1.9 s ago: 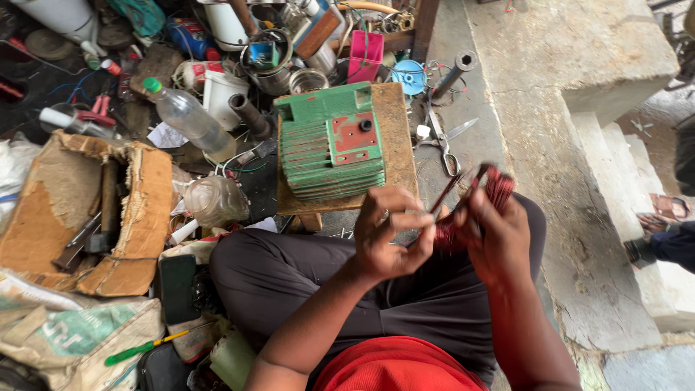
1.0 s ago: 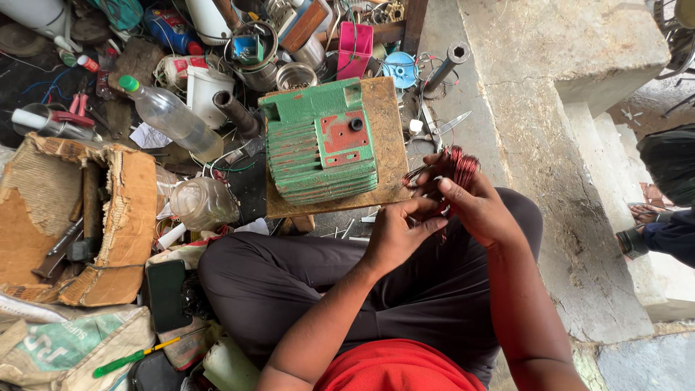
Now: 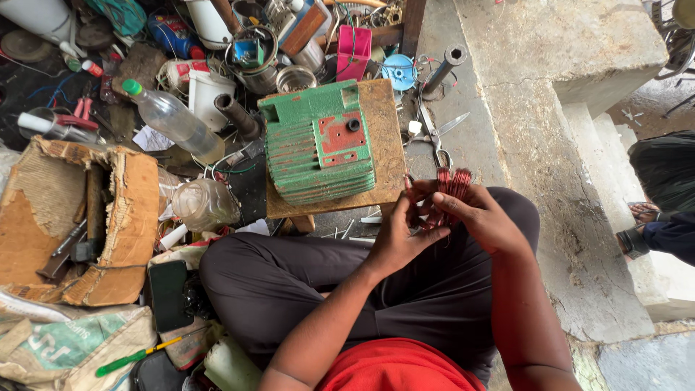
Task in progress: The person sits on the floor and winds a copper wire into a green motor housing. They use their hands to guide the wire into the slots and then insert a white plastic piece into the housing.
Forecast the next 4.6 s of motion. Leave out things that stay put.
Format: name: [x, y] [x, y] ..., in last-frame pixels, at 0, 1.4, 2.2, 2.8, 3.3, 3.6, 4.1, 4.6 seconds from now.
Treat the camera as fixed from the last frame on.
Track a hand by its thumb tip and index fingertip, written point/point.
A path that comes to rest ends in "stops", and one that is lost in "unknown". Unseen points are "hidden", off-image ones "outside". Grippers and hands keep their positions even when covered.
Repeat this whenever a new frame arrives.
copper wire coil: [443, 195] [463, 207] [468, 194] [451, 210] [445, 219] [437, 224] [436, 209] [426, 212]
left hand: [444, 230]/[430, 193] [436, 207]/[443, 197] [433, 210]/[426, 208] [438, 222]/[419, 225] [426, 236]/[406, 243] [406, 232]/[396, 230] [407, 233]/[407, 222] [401, 219]/[407, 206]
right hand: [437, 197]/[421, 186] [469, 204]/[459, 200] [448, 213]/[454, 214] [442, 228]/[443, 206] [445, 234]/[447, 210] [452, 201]/[443, 195] [430, 217]/[430, 212] [414, 230]/[410, 222]

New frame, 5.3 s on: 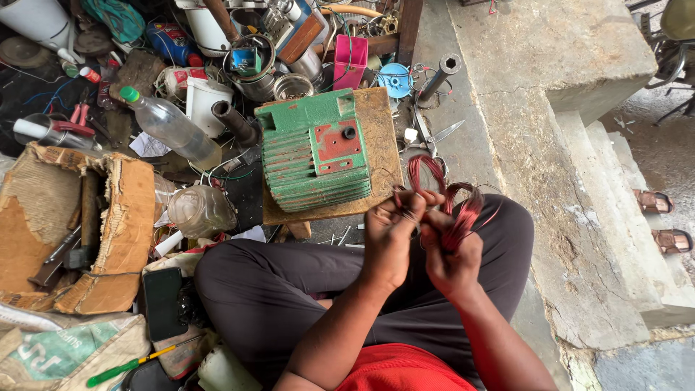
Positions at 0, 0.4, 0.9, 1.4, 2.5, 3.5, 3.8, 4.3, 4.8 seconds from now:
copper wire coil: [445, 204] [450, 211] [438, 211] [436, 229] [435, 226] [440, 215] [427, 227] [436, 241] [443, 241]
left hand: [419, 198]/[428, 201] [431, 205]/[443, 204] [419, 205]/[436, 199] [405, 215]/[412, 215] [408, 225]/[419, 231] [423, 239]/[424, 230] [426, 241]/[414, 235] [425, 232]/[420, 228] [441, 240]/[431, 234]
right hand: [426, 225]/[424, 215] [446, 223]/[440, 207] [430, 212]/[425, 206] [416, 256]/[417, 239] [467, 193]/[444, 190] [452, 238]/[461, 210] [442, 249]/[422, 221] [443, 242]/[431, 225] [466, 237]/[452, 227]

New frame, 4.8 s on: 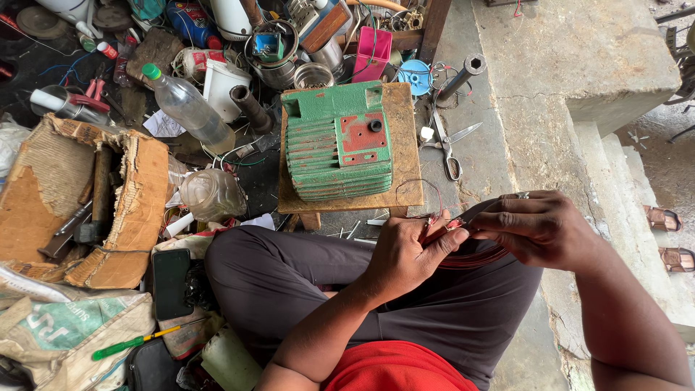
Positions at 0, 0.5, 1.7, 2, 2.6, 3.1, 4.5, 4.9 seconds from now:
copper wire coil: [465, 237] [464, 233] [446, 243] [447, 233] [449, 254] [443, 255] [436, 277] [445, 276]
left hand: [465, 235]/[453, 229] [429, 223]/[431, 239] [450, 254]/[446, 237] [415, 239]/[410, 234] [440, 262]/[436, 250] [415, 248]/[417, 241] [441, 286]/[432, 276] [454, 293]/[431, 296]
right hand: [488, 235]/[475, 223] [492, 214]/[485, 196] [467, 246]/[477, 244] [539, 213]/[525, 183] [475, 263]/[493, 258] [467, 239]/[458, 225] [450, 290]/[452, 286] [457, 300]/[469, 294]

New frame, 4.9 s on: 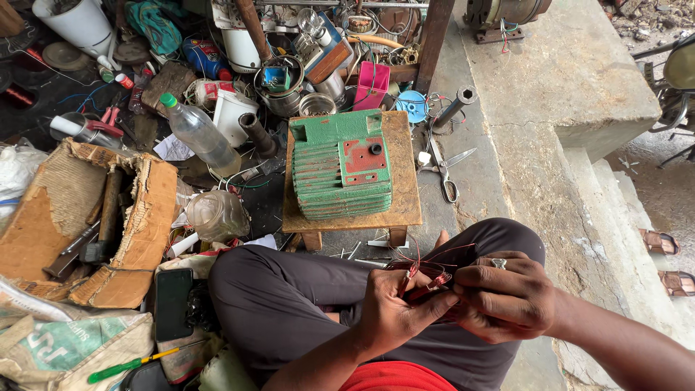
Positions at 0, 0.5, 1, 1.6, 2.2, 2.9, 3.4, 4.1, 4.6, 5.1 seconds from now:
copper wire coil: [443, 282] [446, 285] [444, 302] [445, 303] [447, 302] [454, 303] [442, 289] [443, 301] [446, 300] [425, 255]
left hand: [452, 299]/[430, 303] [447, 296]/[427, 299] [446, 304]/[430, 305] [449, 308]/[421, 314] [452, 305]/[408, 315] [451, 302]/[421, 317] [451, 303]/[434, 301] [449, 310]/[429, 315] [454, 308]/[448, 308] [435, 279]/[426, 262]
right hand: [454, 304]/[466, 297] [460, 297]/[464, 293] [462, 319]/[462, 309] [464, 320]/[464, 314] [468, 318]/[479, 310] [478, 313]/[478, 315] [455, 312]/[450, 302] [461, 317]/[458, 315] [460, 316]/[464, 316] [447, 255]/[441, 236]

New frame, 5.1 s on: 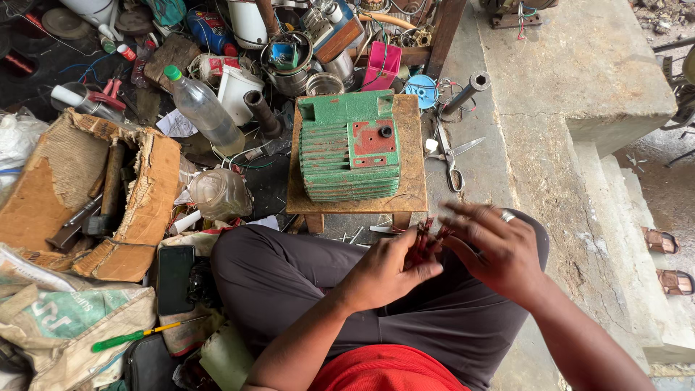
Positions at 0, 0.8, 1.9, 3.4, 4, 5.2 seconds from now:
copper wire coil: [431, 243] [462, 228] [487, 211] [485, 211] [504, 188] [409, 102]
left hand: [440, 267]/[431, 251] [470, 245]/[454, 238] [452, 208]/[453, 209] [450, 201]/[459, 207] [479, 194]/[482, 188] [454, 151]/[419, 137]
right hand: [453, 244]/[448, 226] [460, 245]/[464, 217] [504, 204]/[504, 176] [506, 214]/[498, 201] [524, 186]/[516, 177] [409, 87]/[407, 69]

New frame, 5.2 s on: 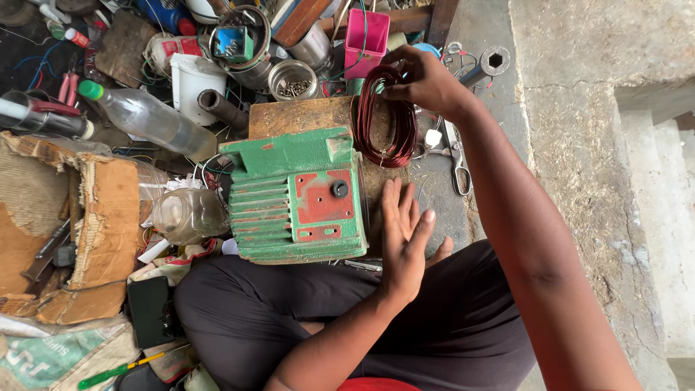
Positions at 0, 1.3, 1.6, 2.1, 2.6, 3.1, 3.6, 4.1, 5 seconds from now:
copper wire coil: [386, 115] [404, 145] [408, 143] [509, 170] [510, 164] [560, 148] outside outside [494, 167]
black plastic spool with white label: hidden hidden outside outside outside outside outside [636, 276] [508, 214]
left hand: [430, 214]/[391, 180] [295, 352]/[300, 371] [18, 378]/outside [115, 256]/[108, 250] [147, 226]/[145, 221] [114, 244]/[120, 235] [275, 251]/[291, 220] [483, 182]/[479, 174] [422, 187]/[411, 179]
right hand: [383, 96]/[381, 68] [403, 109]/[406, 112] [407, 104]/[423, 117] [539, 137]/[541, 154] [550, 137]/[553, 149] [616, 137]/[613, 144] outside outside [541, 138]/[533, 149]

